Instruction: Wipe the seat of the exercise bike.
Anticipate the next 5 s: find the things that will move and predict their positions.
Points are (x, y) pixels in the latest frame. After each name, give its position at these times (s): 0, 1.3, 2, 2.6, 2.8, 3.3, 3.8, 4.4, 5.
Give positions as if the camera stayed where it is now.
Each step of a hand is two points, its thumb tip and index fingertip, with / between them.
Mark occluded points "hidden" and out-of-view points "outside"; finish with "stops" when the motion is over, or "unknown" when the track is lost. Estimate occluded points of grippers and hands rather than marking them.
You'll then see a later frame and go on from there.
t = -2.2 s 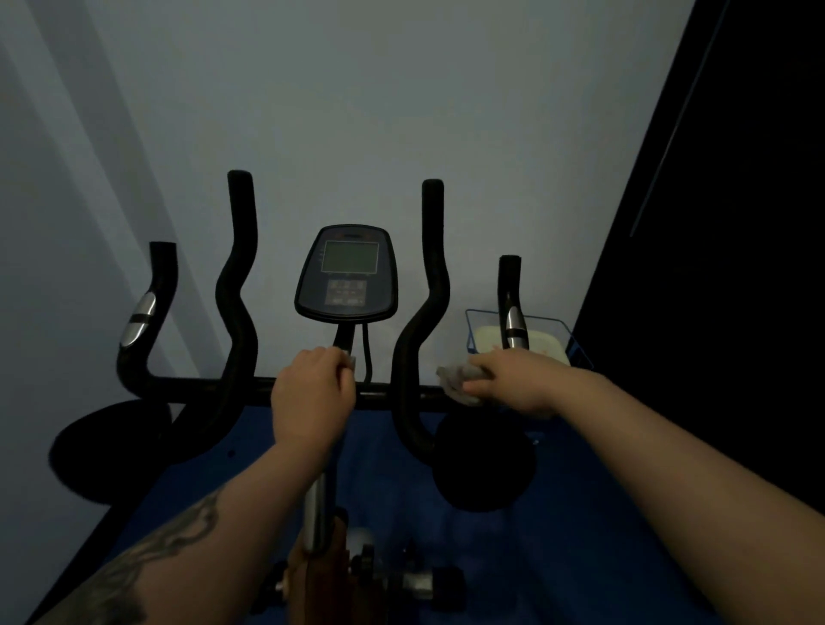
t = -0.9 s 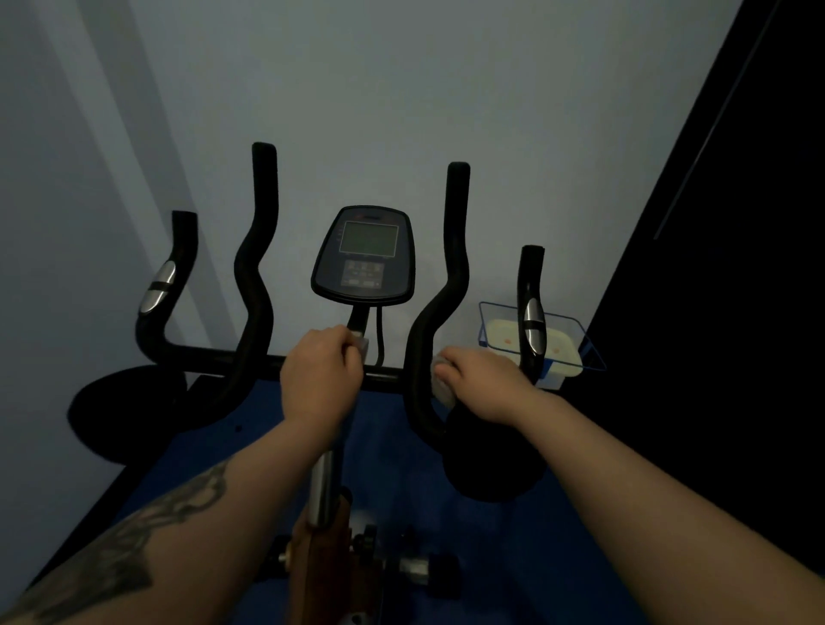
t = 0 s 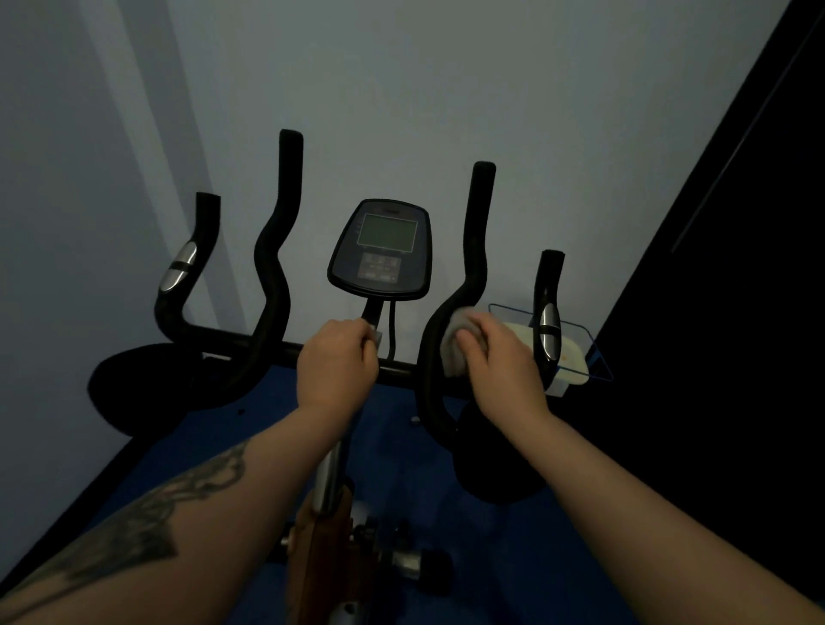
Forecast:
gray cleaning cloth: (456, 341) (456, 383) (503, 388) (550, 362) (553, 337) (543, 298) (543, 281) (544, 257) (547, 330)
left hand: (362, 338)/(366, 347) (360, 339)/(370, 340) (447, 326)/(445, 302) (446, 325)/(450, 298) (447, 326)/(452, 298) (446, 307)/(444, 313) (430, 306)/(431, 319) stops
right hand: (461, 327)/(454, 312) (455, 369)/(453, 357) (502, 378)/(480, 362) (533, 373)/(563, 334) (551, 337)/(583, 313) (541, 291)/(561, 270) (545, 270)/(552, 256) (543, 253)/(543, 237) (544, 321)/(543, 316)

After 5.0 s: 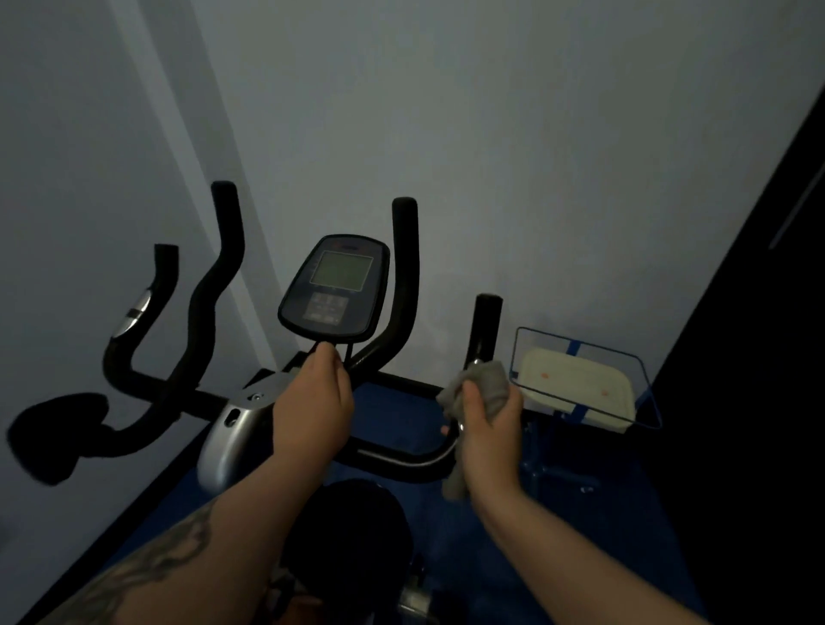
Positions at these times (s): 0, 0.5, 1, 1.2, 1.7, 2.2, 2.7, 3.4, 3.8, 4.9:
gray cleaning cloth: (477, 390) (466, 416) (470, 381) (456, 376) (412, 451) (378, 450) (373, 451) (445, 412) (478, 379) (484, 366)
right hand: (469, 380)/(479, 372) (448, 404)/(476, 387) (457, 380)/(493, 346) (438, 383)/(447, 352) (406, 440)/(409, 452) (375, 446)/(381, 444) (357, 431)/(373, 435) (433, 416)/(435, 386) (466, 372)/(504, 345) (468, 360)/(483, 354)

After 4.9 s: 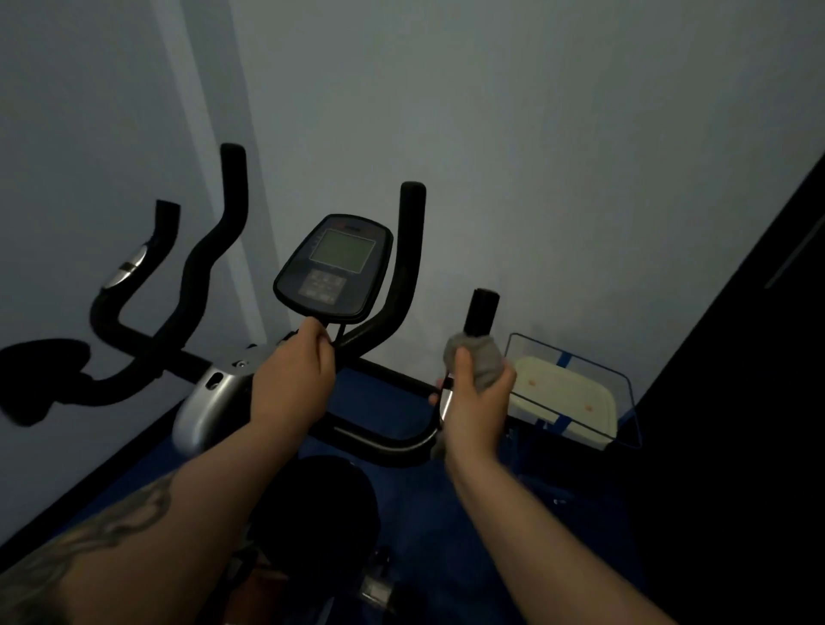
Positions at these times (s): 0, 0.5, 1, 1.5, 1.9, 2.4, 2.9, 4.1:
gray cleaning cloth: (473, 361) (451, 415) (360, 432) (362, 373) (329, 345) (352, 312) (342, 324) (413, 286)
left hand: (318, 337)/(321, 348) (305, 341)/(308, 361) (293, 365)/(309, 366) (290, 368)/(308, 374) (287, 375)/(311, 373) (285, 375)/(307, 370) (280, 368)/(295, 363) (329, 338)/(339, 351)
right hand: (458, 353)/(474, 349) (440, 412)/(469, 389) (376, 432)/(363, 421) (357, 391)/(351, 351) (336, 373)/(320, 343) (361, 322)/(349, 303) (349, 348)/(333, 324) (414, 281)/(422, 267)

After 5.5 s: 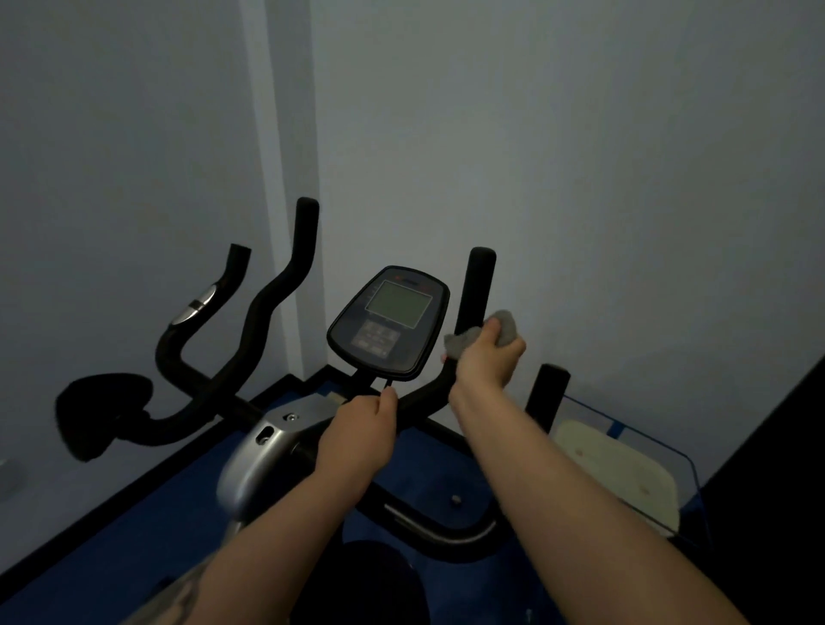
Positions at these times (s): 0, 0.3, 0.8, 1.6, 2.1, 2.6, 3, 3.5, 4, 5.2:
gray cleaning cloth: (481, 335) (467, 367) (476, 356) (381, 392) (435, 339) (442, 301) (440, 313) (473, 252) (488, 289) (467, 345)
left hand: (384, 407)/(385, 400) (381, 390)/(378, 426) (376, 401)/(376, 422) (345, 420)/(362, 424) (356, 412)/(376, 413) (395, 387)/(389, 414) stops
right hand: (492, 323)/(486, 325) (485, 358)/(483, 361) (463, 359)/(472, 334) (379, 389)/(379, 383) (436, 359)/(427, 341) (456, 317)/(441, 299) (440, 318)/(439, 305) (463, 247)/(457, 235) (504, 270)/(502, 259) (485, 332)/(491, 317)

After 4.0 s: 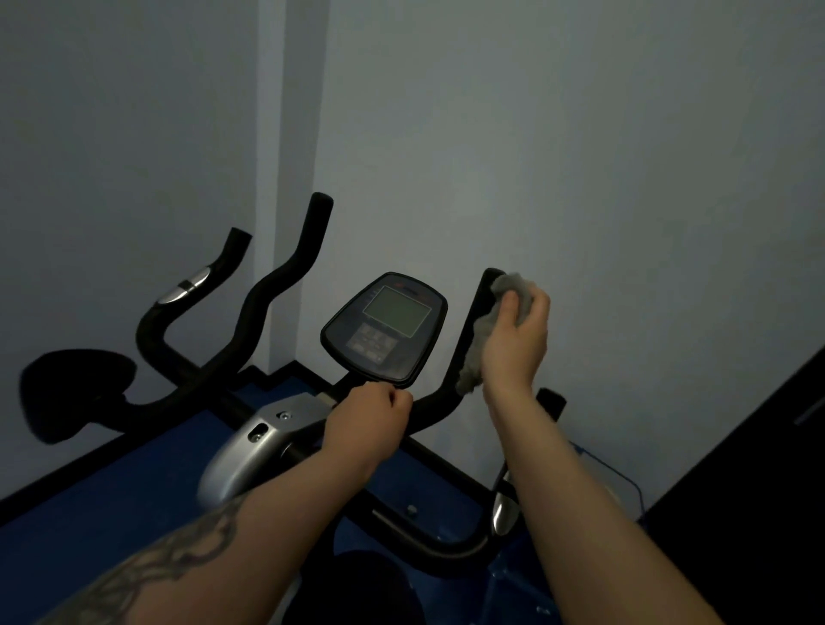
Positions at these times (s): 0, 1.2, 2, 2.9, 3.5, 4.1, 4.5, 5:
gray cleaning cloth: (498, 309) (467, 361) (462, 363) (403, 376) (384, 490) (378, 505) (391, 504) (531, 448)
left hand: (394, 391)/(387, 421) (395, 393)/(390, 422) (394, 394)/(389, 422) (355, 430)/(359, 417) (339, 445)/(355, 467) (337, 446)/(354, 453) (341, 447)/(350, 438) (387, 429)/(372, 447)
right hand: (516, 293)/(514, 283) (487, 350)/(493, 336) (465, 362)/(460, 337) (407, 370)/(409, 368) (394, 494)/(371, 474) (361, 495)/(358, 490) (374, 508)/(372, 473) (516, 455)/(552, 427)

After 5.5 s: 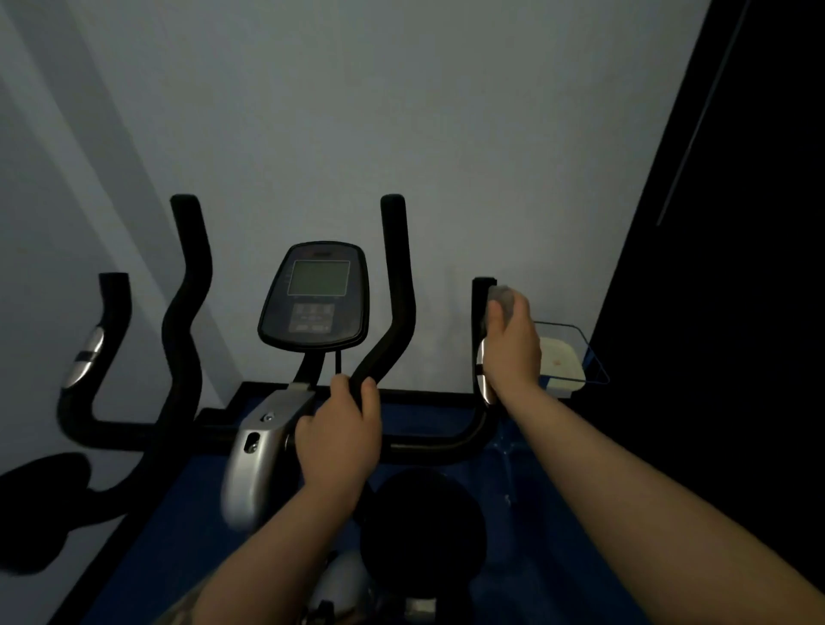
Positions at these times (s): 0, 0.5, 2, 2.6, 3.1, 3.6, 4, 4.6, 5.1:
gray cleaning cloth: (499, 307) (483, 323) (430, 429) (403, 436) (443, 425) (469, 342) (506, 335) (502, 330) (497, 372)
left hand: (364, 376)/(359, 390) (368, 382)/(364, 394) (368, 381)/(362, 403) (344, 381)/(359, 416) (346, 380)/(357, 413) (389, 341)/(382, 352) (394, 343)/(383, 354) stops
right hand: (495, 301)/(502, 290) (473, 342)/(476, 304) (421, 425)/(438, 430) (392, 425)/(383, 422) (437, 441)/(410, 429) (473, 359)/(460, 336) (496, 332)/(503, 316) (490, 335)/(508, 311) (465, 393)/(503, 341)

